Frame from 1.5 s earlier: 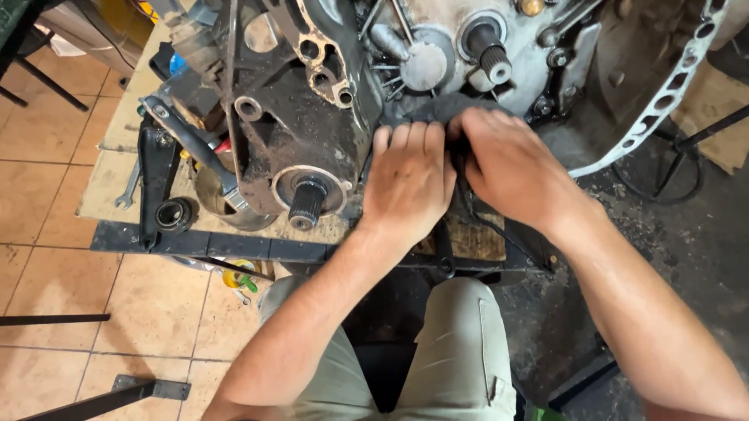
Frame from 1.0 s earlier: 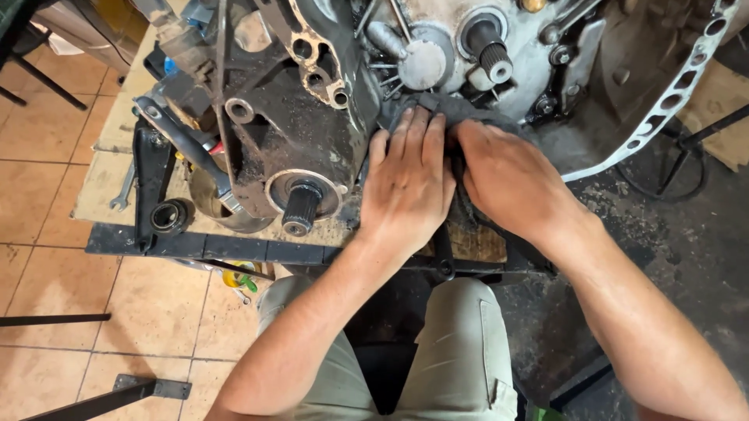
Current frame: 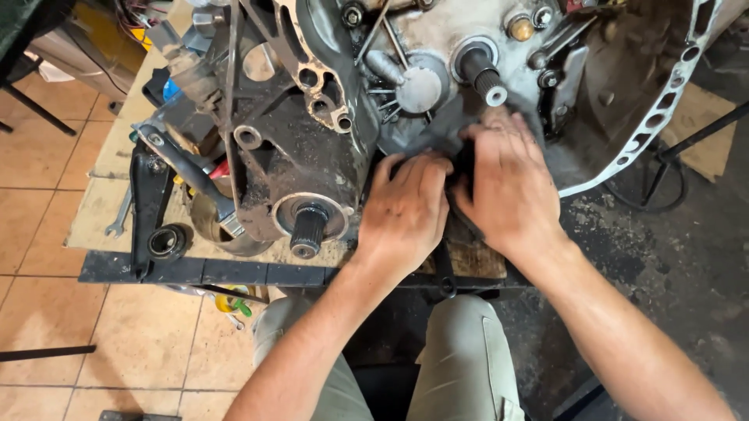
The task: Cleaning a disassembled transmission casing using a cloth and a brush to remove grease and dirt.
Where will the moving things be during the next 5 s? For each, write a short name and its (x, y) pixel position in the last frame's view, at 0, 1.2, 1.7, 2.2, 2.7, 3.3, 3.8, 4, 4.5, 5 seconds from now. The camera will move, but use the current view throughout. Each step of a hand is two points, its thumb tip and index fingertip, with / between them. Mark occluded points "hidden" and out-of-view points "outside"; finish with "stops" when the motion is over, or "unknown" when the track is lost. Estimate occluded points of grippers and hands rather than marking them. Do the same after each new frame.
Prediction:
dark grey cloth: (462, 134) (395, 111) (411, 124) (407, 131) (381, 135) (413, 226) (325, 341) (314, 321) (366, 246) (365, 243)
black-handled paintbrush: (444, 264) (444, 264) (444, 264) (444, 264) (444, 264) (444, 264) (444, 264) (442, 254) (509, 268) (487, 175)
left hand: (439, 185)/(448, 167) (426, 207)/(424, 188) (442, 366)/(453, 364) (413, 375)/(428, 365) (415, 381)/(427, 369) (398, 291)/(376, 255) outside/(304, 367) (326, 393)/(304, 367) (330, 264)/(354, 243) (350, 240)/(336, 254)
right hand: (456, 187)/(463, 136) (413, 136)/(382, 82) (390, 125)/(371, 72) (386, 128)/(374, 82) (377, 74)/(363, 47) (421, 307)/(400, 292) (460, 281)/(463, 245) (445, 276)/(456, 253) (526, 294)/(540, 282) (498, 190)/(523, 173)

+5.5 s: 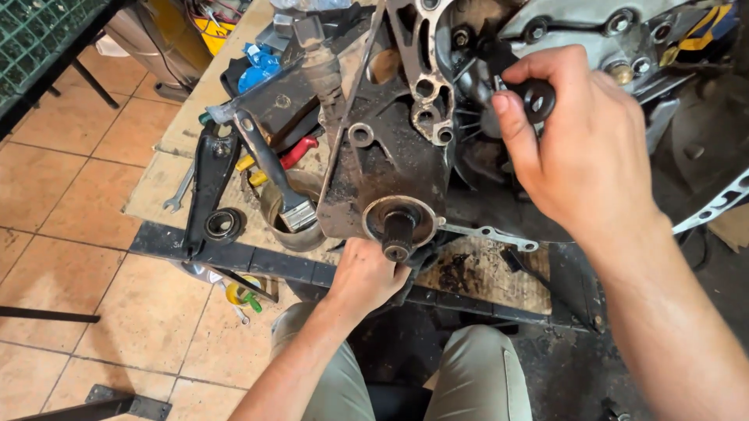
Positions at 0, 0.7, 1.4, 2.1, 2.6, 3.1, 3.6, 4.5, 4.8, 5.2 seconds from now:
dark grey cloth: (421, 255) (422, 262) (421, 265) (419, 268) (419, 266) (430, 259) (456, 261) (462, 265) stops
black-handled paintbrush: (513, 72) (471, 100) (487, 84) (509, 85) (483, 85) (517, 69) (511, 74) (548, 75) (546, 67) (502, 93)
left hand: (401, 254)/(384, 268) (401, 256)/(386, 274) (403, 259)/(382, 280) (399, 259)/(381, 279) (399, 259)/(379, 278) (417, 270)/(382, 279) (445, 269)/(448, 244) (488, 316)/(485, 293) (478, 242)/(442, 194) (442, 228)/(440, 191)
right hand: (500, 97)/(525, 74) (450, 137)/(475, 110) (476, 105)/(498, 90) (510, 99)/(530, 88) (480, 100)/(493, 87) (521, 84)/(522, 72) (518, 79)/(516, 74) (542, 62)/(519, 85) (550, 57)/(540, 63) (492, 93)/(505, 82)

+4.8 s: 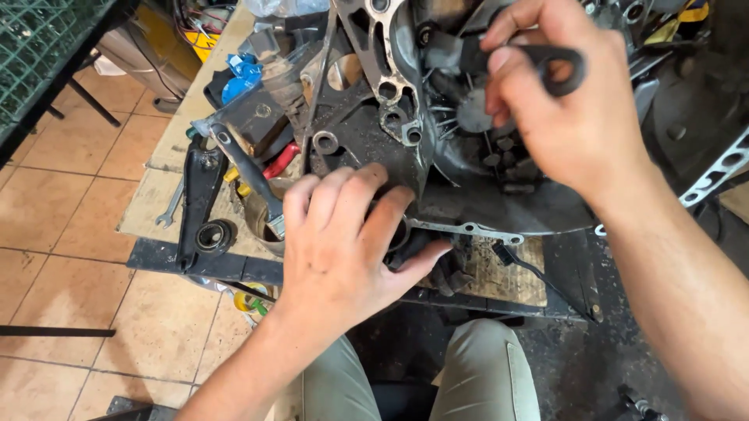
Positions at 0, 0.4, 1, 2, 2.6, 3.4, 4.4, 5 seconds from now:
black-handled paintbrush: (497, 58) (459, 88) (485, 70) (472, 80) (432, 89) (469, 64) (476, 101) (535, 112)
left hand: (447, 239)/(403, 195) (412, 228)/(402, 192) (409, 226)/(401, 191) (409, 224)/(401, 191) (405, 223)/(398, 192) (407, 221)/(398, 192) (407, 219)/(400, 192) (416, 225)/(398, 186)
right hand: (499, 49)/(492, 56) (450, 88)/(460, 77) (475, 74)/(482, 69) (466, 92)/(472, 83) (426, 108)/(429, 91) (478, 68)/(469, 60) (483, 108)/(489, 99) (570, 134)/(563, 122)

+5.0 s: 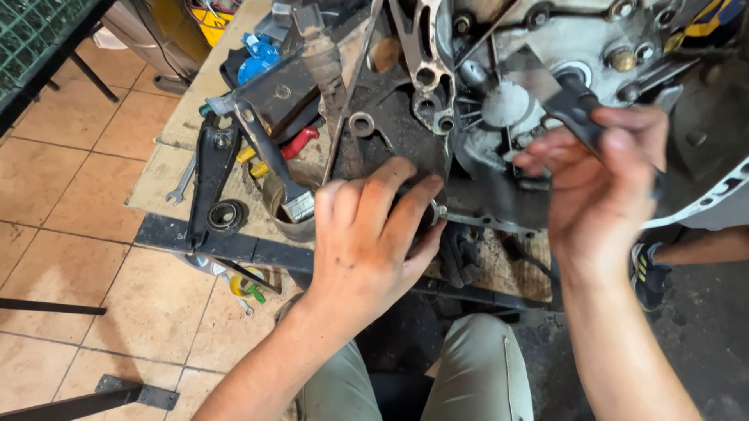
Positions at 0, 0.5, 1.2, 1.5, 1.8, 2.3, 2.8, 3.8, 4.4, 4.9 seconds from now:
dark grey cloth: (456, 253) (452, 255) (430, 239) (429, 239) (433, 237) (433, 237) (429, 240) (438, 244) stops
black-handled paintbrush: (573, 111) (570, 316) (527, 334) (547, 313) (550, 329) (594, 343) (543, 179) (482, 83) (522, 61) (519, 61)
left hand: (442, 216)/(432, 176) (468, 298)/(469, 251) (430, 245)/(422, 220) (429, 246)/(420, 218) (432, 244)/(422, 217) (434, 246)/(424, 216) (433, 248)/(427, 220) (437, 251)/(419, 228) stops
right hand: (608, 135)/(600, 123) (592, 361)/(583, 321) (534, 368)/(523, 332) (569, 329)/(558, 315) (570, 348)/(561, 333) (608, 368)/(603, 351) (540, 211)/(560, 190) (476, 96)/(487, 76) (508, 70)/(511, 66) (504, 70)/(505, 67)

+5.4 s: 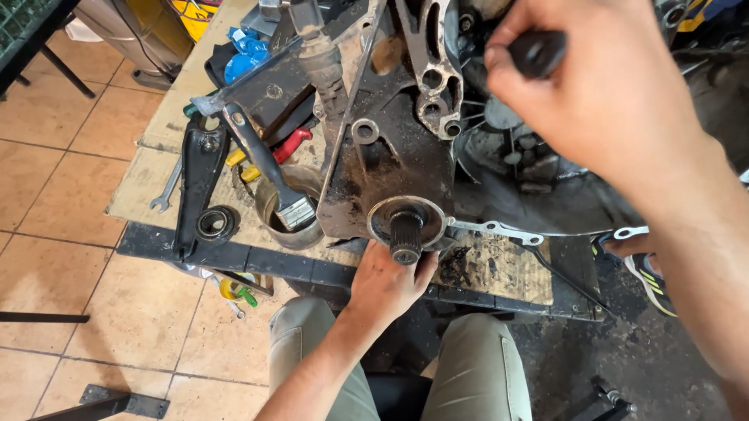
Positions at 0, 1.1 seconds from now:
black-handled paintbrush: (515, 49) (495, 81)
right hand: (500, 62)/(499, 60) (489, 93)/(490, 87)

